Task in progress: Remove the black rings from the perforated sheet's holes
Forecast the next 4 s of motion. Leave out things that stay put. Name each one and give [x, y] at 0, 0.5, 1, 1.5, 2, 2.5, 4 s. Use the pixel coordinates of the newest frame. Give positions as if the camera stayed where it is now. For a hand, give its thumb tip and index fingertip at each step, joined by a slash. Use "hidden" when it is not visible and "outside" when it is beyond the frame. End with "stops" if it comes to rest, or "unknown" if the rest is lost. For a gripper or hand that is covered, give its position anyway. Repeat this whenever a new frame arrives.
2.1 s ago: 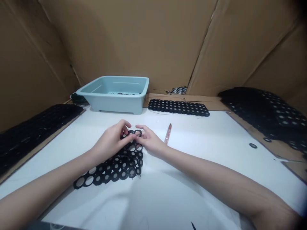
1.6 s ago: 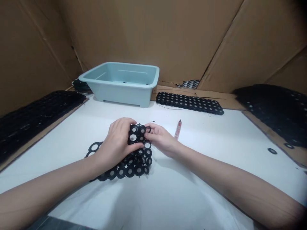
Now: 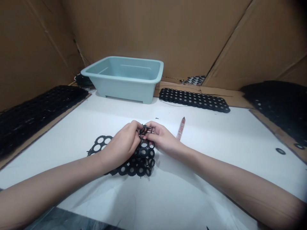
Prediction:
black perforated rubber sheet: [133, 161] [135, 163] [127, 157] [132, 162] [126, 158] [130, 162] [132, 159]
left hand: [138, 133]/[142, 132] [145, 135]/[145, 134] [111, 104]/[118, 103] [144, 132]/[142, 133] [115, 104]/[119, 102] [142, 129]/[143, 133] [130, 121]/[135, 119]
right hand: [144, 137]/[145, 131] [141, 134]/[142, 134] [141, 134]/[148, 132] [142, 132]/[146, 136] [144, 126]/[148, 130] [144, 131]/[148, 129] [145, 130]/[153, 128]

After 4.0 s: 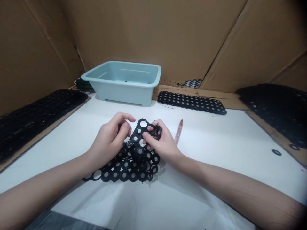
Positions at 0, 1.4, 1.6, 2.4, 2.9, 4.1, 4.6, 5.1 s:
black perforated rubber sheet: [130, 161] hidden [126, 166] [113, 134] [122, 137] [125, 139] [126, 140] [127, 142]
left hand: [129, 124]/[134, 122] outside [186, 121]/[177, 127] unknown

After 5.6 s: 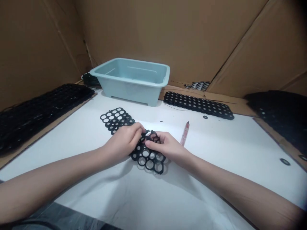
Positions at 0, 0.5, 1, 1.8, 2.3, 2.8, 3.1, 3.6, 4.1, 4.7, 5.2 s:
black perforated rubber sheet: [139, 143] [136, 136] [141, 133] [138, 133] [136, 139] [141, 145] [138, 142] [147, 132] [145, 129] [146, 127] [143, 136]
left hand: [141, 129]/[144, 134] [127, 109]/[131, 115] [145, 136]/[142, 143] [143, 123]/[140, 133] [125, 105]/[127, 112] [148, 131]/[147, 140] [137, 115]/[136, 122] [142, 129]/[143, 135] [145, 131]/[142, 138] [147, 134]/[143, 141] [133, 114]/[134, 119]
right hand: [145, 143]/[147, 145] [147, 136]/[149, 140] [150, 134]/[148, 138] [146, 141]/[151, 138] [146, 146]/[150, 144] [143, 140]/[143, 145] [147, 139]/[146, 142] [158, 130]/[155, 121] [148, 137]/[149, 139] [149, 136]/[155, 138] [148, 141]/[152, 142]

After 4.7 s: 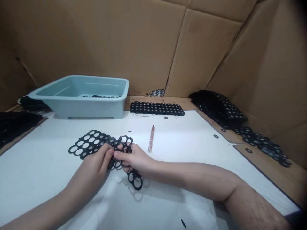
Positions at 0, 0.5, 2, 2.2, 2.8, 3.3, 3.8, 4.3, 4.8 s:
black perforated rubber sheet: [109, 144] [106, 155] [104, 161] [109, 162] [110, 163] [112, 162] [107, 160] [114, 158] [112, 154]
left hand: [113, 151]/[110, 159] [92, 135]/[96, 139] [86, 131]/[89, 140] [105, 146]/[105, 157] [115, 153]/[109, 161] [111, 151]/[106, 160] [82, 132]/[87, 140] [111, 152]/[110, 163] [100, 144]/[97, 156]
right hand: [112, 153]/[120, 153] [113, 158]/[117, 158] [118, 146]/[123, 153] [117, 142]/[115, 150] [117, 144]/[116, 156] [115, 153]/[118, 151] [121, 153]/[120, 150] [118, 148]/[120, 149] [114, 161]/[118, 166]

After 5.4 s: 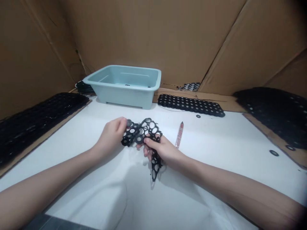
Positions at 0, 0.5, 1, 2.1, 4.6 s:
black perforated rubber sheet: [144, 133] [143, 134] [140, 137] [153, 145] [152, 151]
small black rubber ring: [129, 123] [128, 164] [128, 164] hidden hidden
left hand: [125, 119]/[124, 130] [138, 135]/[134, 143] [115, 106]/[116, 117] [118, 155]/[116, 155] [134, 120]/[132, 125]
right hand: [144, 139]/[142, 149] [145, 138]/[146, 147] [145, 142]/[142, 148] [155, 142]/[162, 140] [147, 138]/[150, 139]

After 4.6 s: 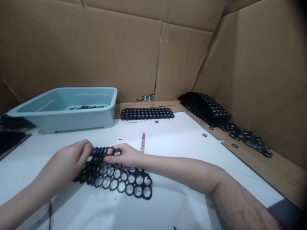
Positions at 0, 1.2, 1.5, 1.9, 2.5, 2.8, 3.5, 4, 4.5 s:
black perforated rubber sheet: [113, 174] [109, 173] [112, 174] [113, 178] [115, 178] [115, 180] [110, 195] [108, 196] [111, 195]
left hand: [88, 146]/[87, 153] [75, 146]/[72, 159] [99, 165]/[97, 173] [97, 158]/[95, 172] [101, 165]/[100, 169] [81, 147]/[78, 162] [101, 167]/[98, 174] [101, 168]/[100, 173] [102, 174]/[98, 172]
right hand: [102, 162]/[108, 161] [103, 162]/[107, 164] [99, 161]/[106, 159] [103, 161]/[106, 159] [102, 161]/[109, 156] [104, 165]/[109, 161] [96, 175]/[106, 187] [98, 178]/[103, 186] [100, 178]/[106, 184]

